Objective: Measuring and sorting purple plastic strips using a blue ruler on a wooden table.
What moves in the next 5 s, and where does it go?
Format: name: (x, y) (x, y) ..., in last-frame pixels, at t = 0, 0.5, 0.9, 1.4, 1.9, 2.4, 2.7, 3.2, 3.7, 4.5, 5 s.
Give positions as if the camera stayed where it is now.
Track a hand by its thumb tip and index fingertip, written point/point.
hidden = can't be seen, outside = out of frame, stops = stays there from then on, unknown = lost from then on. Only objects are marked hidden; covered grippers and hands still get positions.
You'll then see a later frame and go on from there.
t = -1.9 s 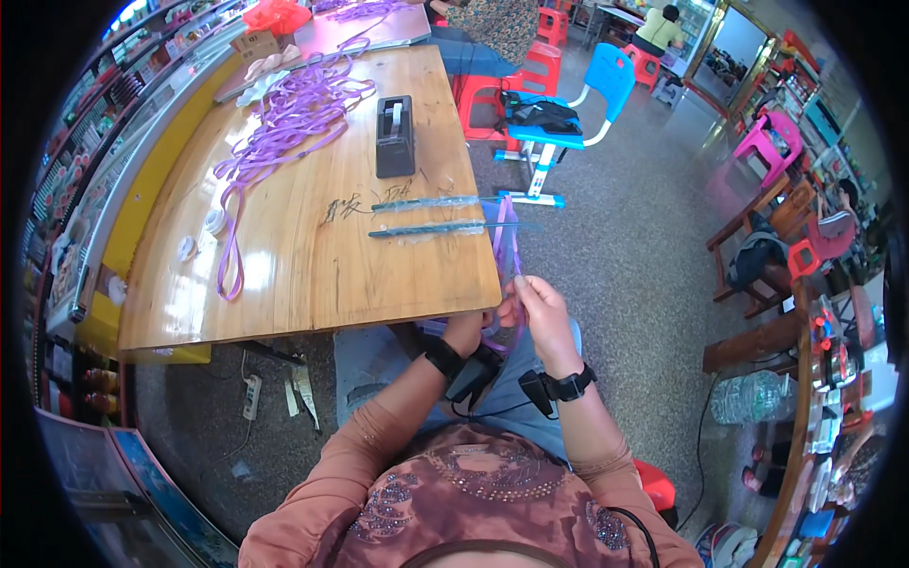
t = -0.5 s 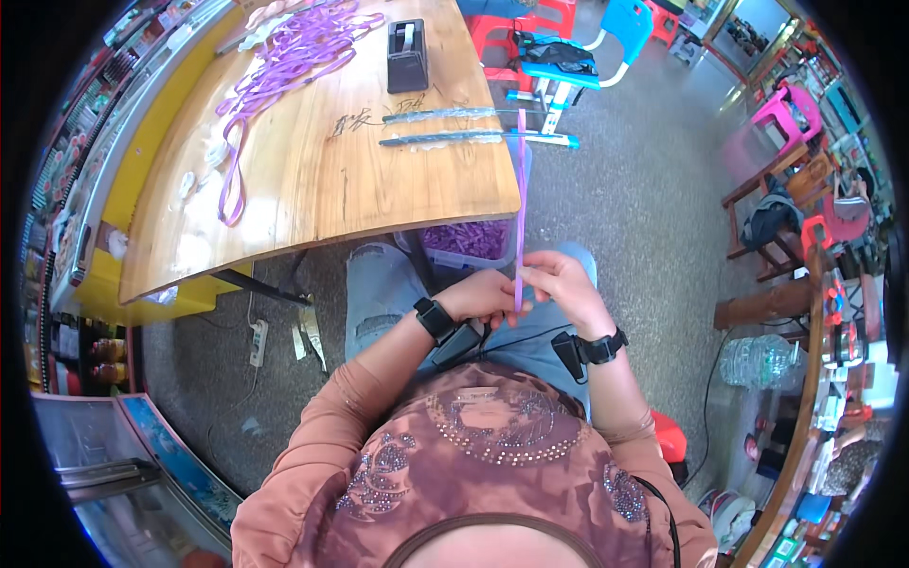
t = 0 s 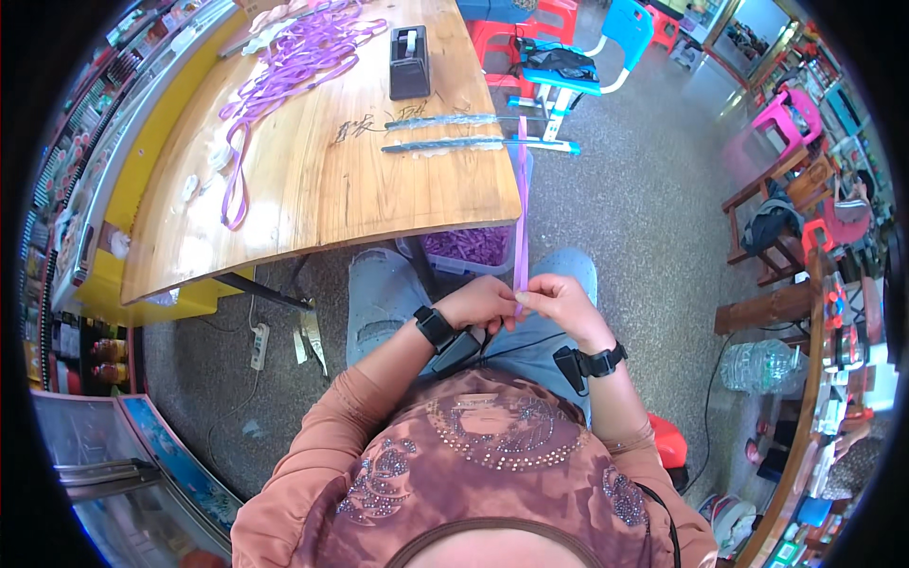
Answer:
left hand: (524, 309)/(519, 320) (527, 311)/(517, 321) (529, 313)/(519, 323) (528, 313)/(518, 324) (527, 312)/(517, 322) (528, 305)/(521, 312) (527, 282)/(528, 296) (526, 306)/(525, 317) (509, 277)/(516, 292) (523, 297)/(524, 303) (530, 311)/(531, 323)
right hand: (521, 295)/(522, 302) (532, 264)/(515, 266) (523, 269)/(516, 266) (526, 221)/(517, 224) (528, 205)/(518, 209) (526, 184)/(517, 188) (532, 183)/(521, 188) (532, 174)/(524, 177) (538, 171)/(530, 175) stops

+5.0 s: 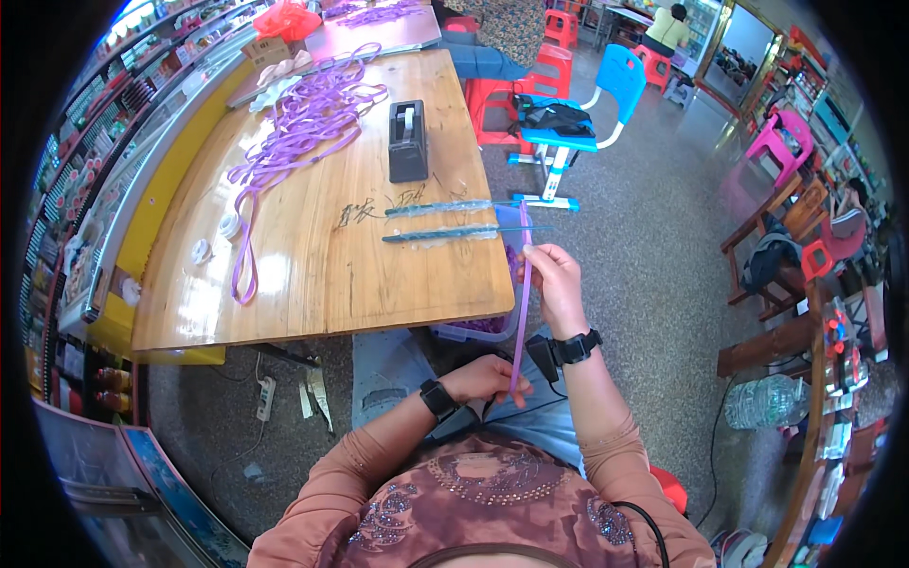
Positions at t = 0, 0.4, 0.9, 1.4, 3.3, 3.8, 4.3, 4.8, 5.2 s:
purple plastic strip: (525, 291) (523, 294) (521, 301) (518, 300) (522, 287) (519, 274) stops
left hand: (527, 385)/(528, 395) (528, 386)/(527, 395) (525, 385)/(525, 395) (525, 384)/(524, 394) (514, 321)/(527, 316) (518, 324)/(523, 321) stops
right hand: (530, 250)/(526, 256) (526, 252)/(525, 254) (526, 273)/(528, 261) (517, 341)/(515, 341) (521, 349)/(517, 353) (527, 307)/(525, 304) (518, 236)/(511, 233) (521, 238)/(516, 229) (516, 233)/(517, 227)

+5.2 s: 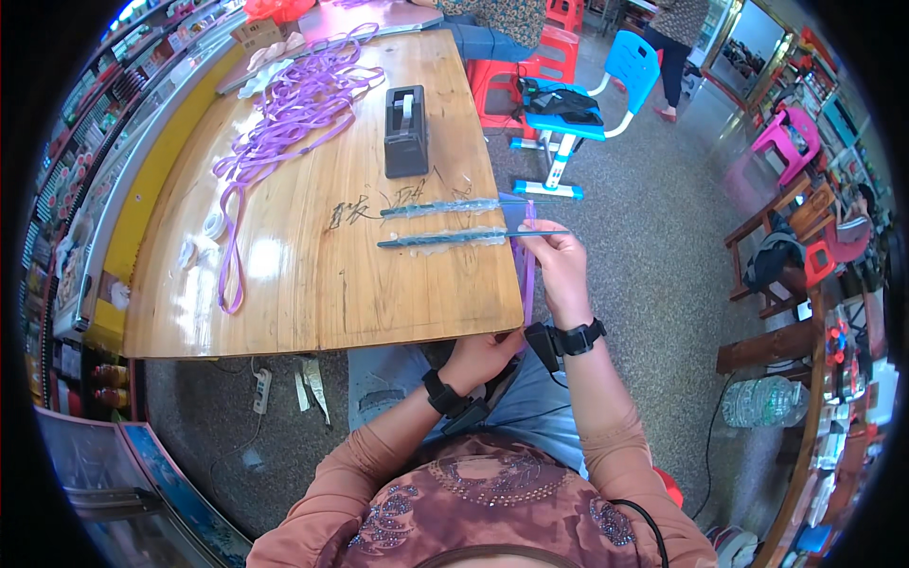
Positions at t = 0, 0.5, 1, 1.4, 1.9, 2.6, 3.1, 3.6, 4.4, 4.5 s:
purple plastic strip: (530, 275) (527, 275) (531, 286) (538, 314) (539, 317) (555, 307) (553, 310) (558, 305) (528, 199) (528, 203)
left hand: (520, 332)/(524, 328) (522, 334)/(524, 335) (528, 366)/(528, 366) (533, 431)/(539, 417) (531, 436)/(542, 427) (543, 444)/(565, 426) (552, 451)/(575, 432) (555, 455)/(587, 428) (521, 194)/(523, 187) (524, 197)/(526, 191)
right hand: (524, 234)/(524, 226) (533, 230)/(526, 227) (531, 243)/(526, 243) (530, 241)/(526, 241) (530, 242)/(535, 234) (563, 290)/(560, 261) (554, 328)/(541, 321) (561, 329)/(551, 311) (517, 163)/(515, 160) (516, 169)/(514, 166)

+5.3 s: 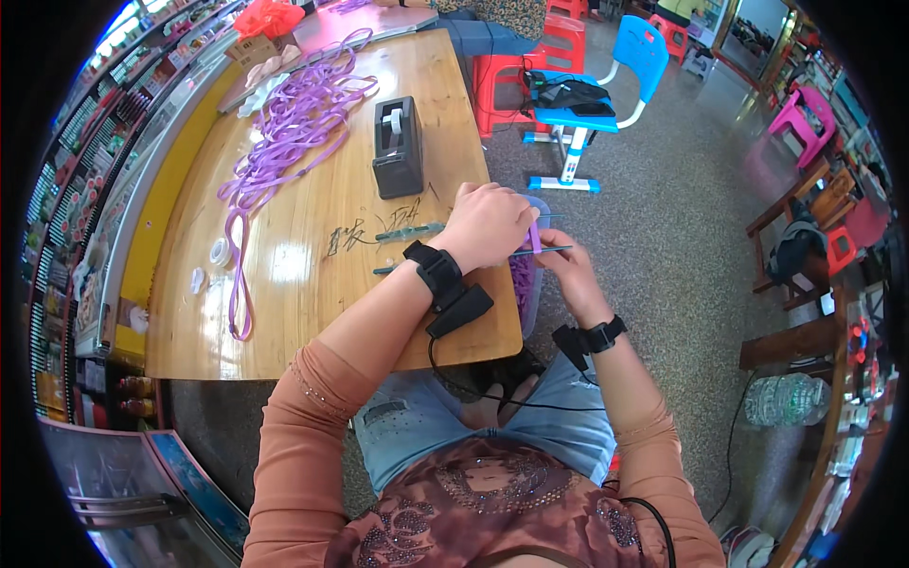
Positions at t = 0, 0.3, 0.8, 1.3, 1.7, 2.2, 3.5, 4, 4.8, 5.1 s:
purple plastic strip: (535, 239) (535, 242) (544, 279) (544, 285) (543, 257) (535, 211) (532, 222) (536, 233) (536, 243) (536, 242)
left hand: (532, 216)/(514, 222) (531, 214)/(516, 219) (532, 211)/(515, 218) (532, 210)/(517, 217) (527, 218)/(542, 213) (504, 196)/(514, 196) (516, 201)/(520, 195) (524, 212)/(524, 210) (530, 215)/(516, 216) (531, 215)/(516, 216)
right hand: (536, 255)/(529, 237) (518, 268)/(513, 260) (542, 352)/(542, 343) (543, 366)/(543, 352) (558, 298)/(554, 280) (530, 162)/(525, 158) (525, 174)/(516, 174) (530, 198)/(518, 196) (538, 271)/(536, 259) (544, 265)/(541, 248)

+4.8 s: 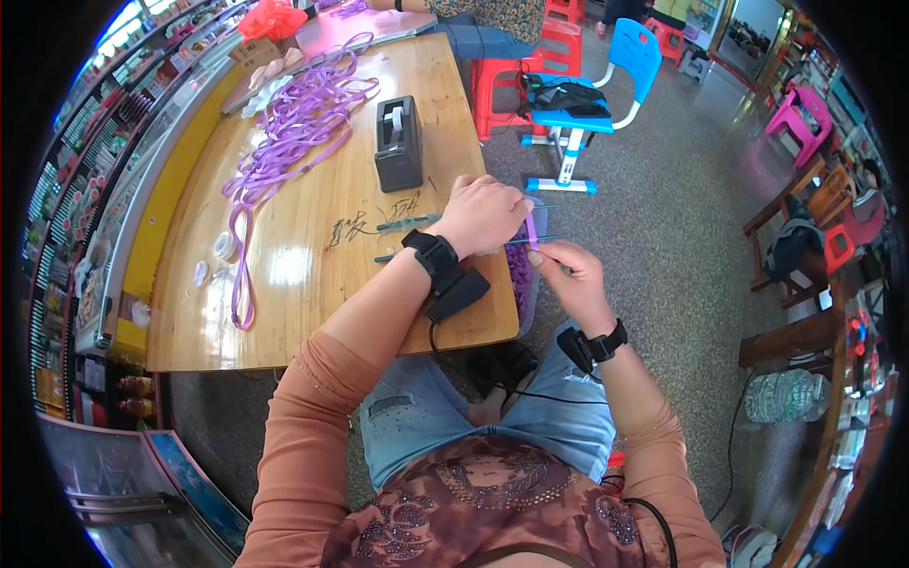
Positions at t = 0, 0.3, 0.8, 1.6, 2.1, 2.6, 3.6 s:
left hand: (525, 207)/(512, 209) (526, 207)/(512, 209) (526, 207)/(513, 208) (525, 206)/(513, 208) (521, 245)/(530, 232) (536, 240)/(530, 236) (538, 246)/(543, 240)
right hand: (534, 260)/(531, 249) (539, 255)/(536, 239) (525, 248)/(518, 245) (536, 250)/(529, 251) (541, 244)/(536, 247) (570, 195)/(559, 205) (411, 124)/(422, 134)

